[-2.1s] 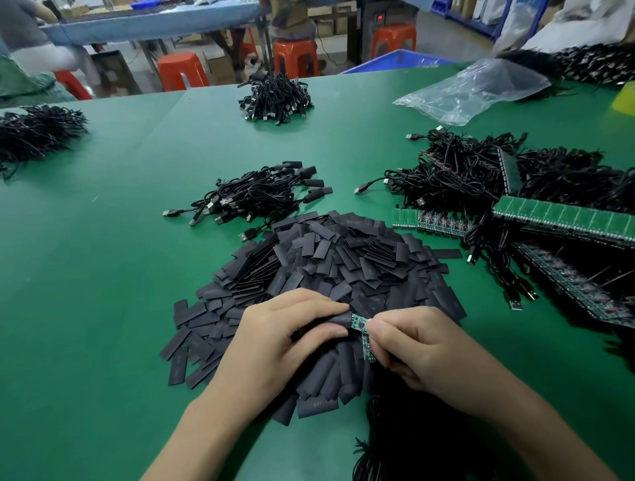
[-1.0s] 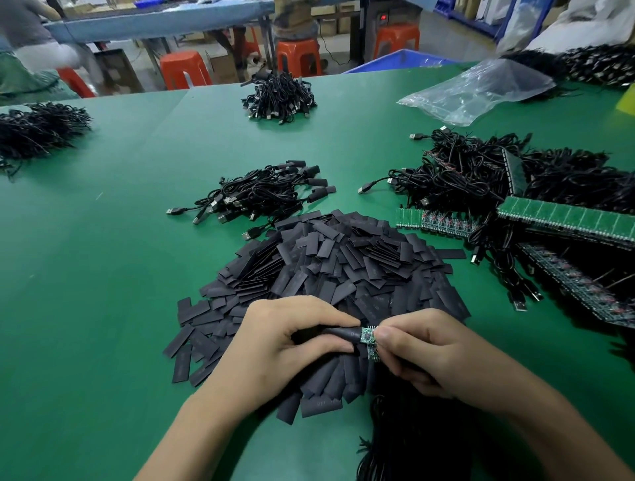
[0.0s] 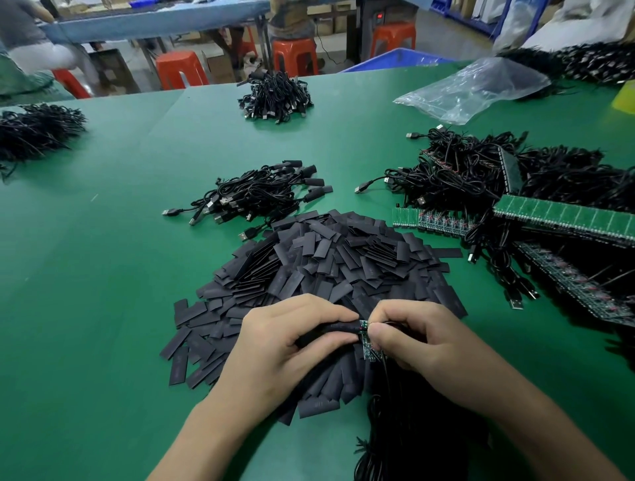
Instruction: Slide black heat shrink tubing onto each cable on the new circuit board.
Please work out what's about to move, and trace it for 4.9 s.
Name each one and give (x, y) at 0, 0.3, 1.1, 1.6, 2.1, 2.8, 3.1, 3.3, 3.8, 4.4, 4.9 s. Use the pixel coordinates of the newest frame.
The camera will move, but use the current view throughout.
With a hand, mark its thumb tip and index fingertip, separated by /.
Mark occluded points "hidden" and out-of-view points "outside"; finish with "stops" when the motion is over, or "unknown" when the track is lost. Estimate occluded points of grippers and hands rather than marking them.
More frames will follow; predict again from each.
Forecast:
black heat shrink sleeve: (342, 328) (342, 327) (346, 330) (346, 334) (342, 326) (342, 324) (343, 328) (344, 320) (351, 300) (350, 295) (346, 296)
black USB cable with small circuit board: (364, 326) (363, 327) (365, 334) (365, 339) (365, 333) (367, 334) (369, 340) (368, 334) (375, 323) (370, 327) (367, 330)
left hand: (349, 331)/(349, 313) (352, 329)/(350, 312) (355, 330)/(359, 317) (356, 336)/(359, 319) (356, 331)/(358, 317) (356, 331)/(357, 313) (360, 335)/(361, 316) (360, 330)/(355, 304) (346, 314)/(334, 286) (353, 316)/(335, 271) (347, 314)/(331, 276)
right hand: (368, 330)/(381, 353) (366, 329)/(368, 349) (366, 331)/(376, 353) (365, 334)/(376, 354) (367, 326)/(372, 345) (368, 328)/(376, 347) (365, 328)/(374, 347) (368, 324)/(374, 344) (370, 311)/(379, 334) (368, 310)/(370, 335) (365, 312)/(374, 341)

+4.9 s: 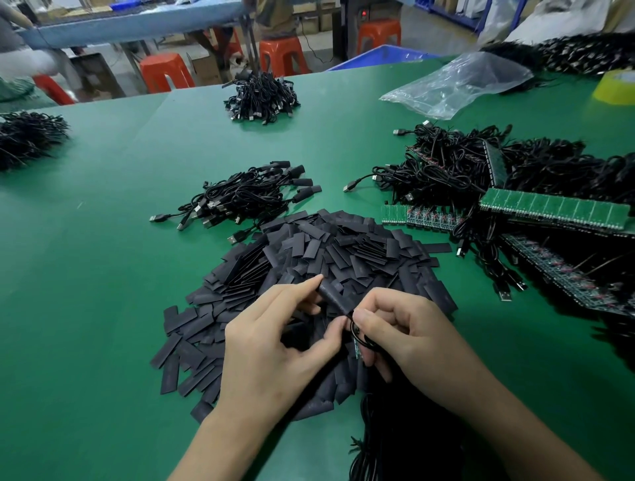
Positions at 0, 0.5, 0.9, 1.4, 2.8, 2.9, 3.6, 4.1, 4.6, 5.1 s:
black heat shrink sleeve: (335, 297) (337, 265) (404, 207) (293, 143) hidden hidden hidden hidden hidden hidden
black USB cable with small circuit board: (357, 329) (366, 300) (395, 267) (262, 163) hidden hidden hidden hidden hidden hidden
green circuit board strip with cables: (358, 349) (358, 349) (358, 349) (358, 349) (384, 324) (383, 325) (379, 331) (385, 327) (391, 336) (384, 352)
black USB cable with small circuit board: hidden hidden hidden (364, 340) (354, 329) (353, 330) (349, 334) (339, 332) (307, 331) (348, 249)
black USB cable with small circuit board: hidden hidden hidden hidden hidden hidden hidden (365, 328) (370, 337) (372, 348)
left hand: (337, 315)/(320, 277) (338, 308)/(304, 248) (390, 329)/(390, 289) (243, 175)/(242, 162) (363, 338)/(358, 326) (358, 338)/(355, 329) (355, 338)/(360, 330) (355, 337)/(352, 328) (312, 335)/(313, 321) (377, 273)/(358, 239)
right hand: (355, 311)/(364, 340) (367, 306)/(356, 310) (403, 270)/(393, 258) (399, 270)/(387, 251) (363, 328)/(367, 339) (360, 330)/(365, 341) (357, 332)/(360, 343) (362, 332)/(373, 343) (366, 342)/(362, 333) (384, 309)/(339, 304)

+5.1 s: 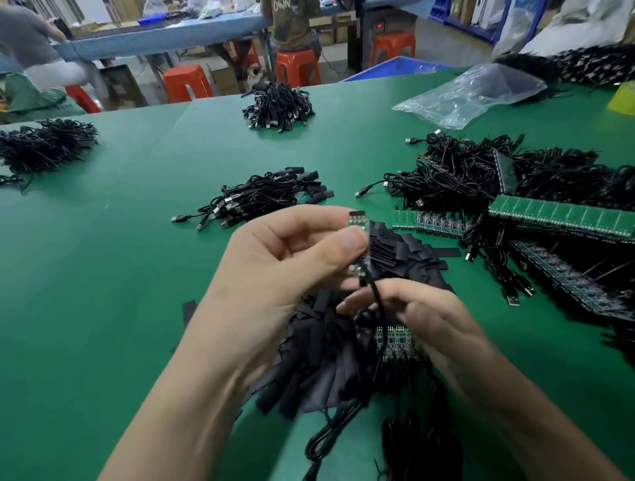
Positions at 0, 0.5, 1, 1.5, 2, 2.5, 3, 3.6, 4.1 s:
black USB cable with small circuit board: (359, 241) (443, 239) (373, 284) (362, 298) (371, 293) (362, 305) (360, 311) (361, 331) (361, 317)
black heat shrink sleeve: hidden hidden (336, 379) (339, 314) (337, 304) (337, 306) (336, 309) (345, 333) (341, 319)
left hand: (385, 264)/(368, 234) (358, 347)/(317, 347) (344, 376)/(317, 363) (358, 318)/(360, 310) (337, 309)/(336, 297) (341, 313)/(340, 297) (338, 313)/(335, 298) (350, 333)/(353, 315) (343, 319)/(345, 305)
right hand: (391, 303)/(349, 300) (469, 242)/(423, 263) (378, 298)/(390, 315) (368, 307)/(374, 328) (380, 297)/(388, 323) (369, 308)/(382, 333) (366, 314)/(380, 336) (362, 335)/(374, 346) (368, 314)/(372, 314)

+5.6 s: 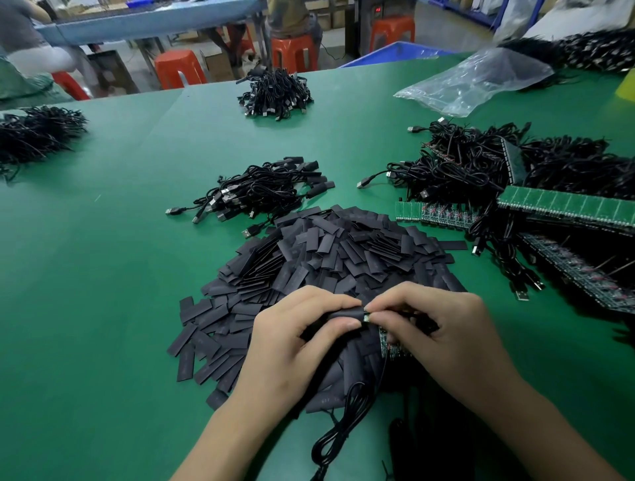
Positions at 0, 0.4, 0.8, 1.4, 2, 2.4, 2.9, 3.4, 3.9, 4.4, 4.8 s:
black USB cable with small circuit board: (367, 316) (365, 313) (367, 313) (374, 302) (377, 303) (385, 299) (367, 309) (367, 311) (368, 311) (368, 311) (366, 316)
black heat shrink sleeve: (345, 314) (343, 313) (348, 315) (350, 296) (353, 296) (358, 297) (345, 310) (344, 311) stops
left hand: (350, 315)/(356, 299) (347, 314)/(351, 297) (350, 315)/(357, 298) (338, 303)/(328, 279) (343, 305)/(335, 281) (338, 303)/(335, 295) (353, 311)/(357, 291) (351, 310)/(355, 295) (349, 311)/(353, 296) (347, 311)/(354, 296) (353, 314)/(357, 299)
right hand: (372, 313)/(367, 308) (372, 312)/(372, 308) (371, 314)/(370, 309) (375, 307)/(377, 303) (379, 302)/(377, 300) (378, 304)/(377, 294) (370, 310)/(371, 310) (373, 311)/(371, 316) (373, 309)/(373, 317) (373, 310)/(372, 319) (371, 313)/(370, 324)

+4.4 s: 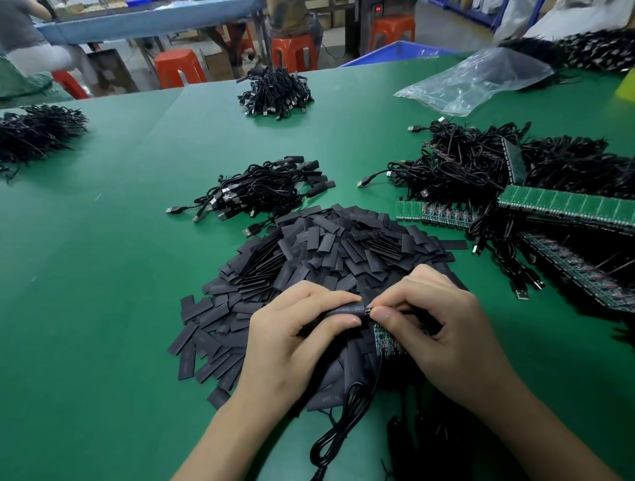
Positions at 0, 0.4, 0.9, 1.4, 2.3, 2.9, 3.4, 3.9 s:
green circuit board strip with cables: (387, 342) (387, 342) (387, 342) (387, 342) (387, 342) (387, 342) (387, 342) (397, 333)
black USB cable with small circuit board: (369, 310) (368, 315) (376, 298) (372, 305) (453, 309) (357, 191) hidden hidden
black heat shrink sleeve: (346, 310) (348, 314) (348, 293) (349, 293) (479, 208) (333, 181) hidden hidden
left hand: (348, 310)/(355, 296) (354, 313)/(358, 298) (333, 297)/(325, 277) (329, 297)/(328, 282) (450, 347)/(436, 336) (339, 201)/(334, 185) (361, 248)/(346, 246) (393, 348)/(385, 329)
right hand: (374, 309)/(373, 318) (372, 312)/(371, 322) (381, 302)/(377, 309) (373, 306)/(377, 312) (465, 249)/(449, 249) (479, 229)/(433, 224) (425, 258)/(422, 268) (396, 296)/(387, 289)

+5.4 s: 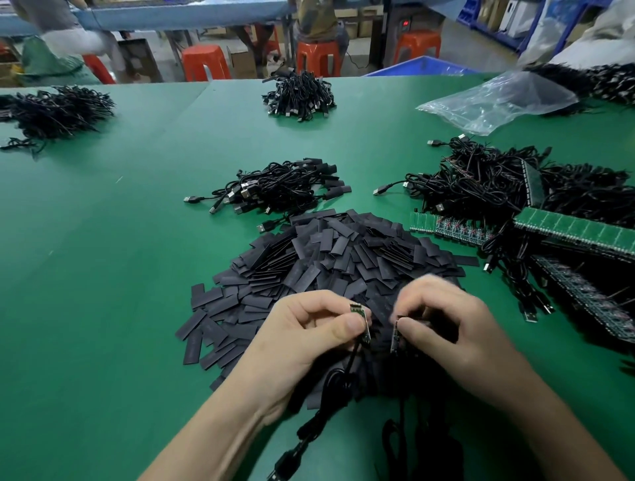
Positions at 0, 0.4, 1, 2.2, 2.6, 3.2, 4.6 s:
black USB cable with small circuit board: (361, 323) (379, 302) (499, 247) (374, 322) (373, 335) (374, 329) (382, 323)
black heat shrink sleeve: hidden hidden (313, 276) (355, 317) (357, 336) (353, 328) (358, 317)
left hand: (372, 330)/(363, 326) (339, 292)/(345, 277) (315, 284)/(309, 273) (346, 319)/(351, 302) (366, 334)/(367, 318) (359, 328)/(356, 312) (354, 317)/(348, 301)
right hand: (395, 320)/(396, 324) (372, 318)/(358, 342) (493, 250)/(488, 285) (379, 322)/(410, 351) (369, 332)/(393, 362) (377, 329)/(380, 348) (380, 322)/(385, 342)

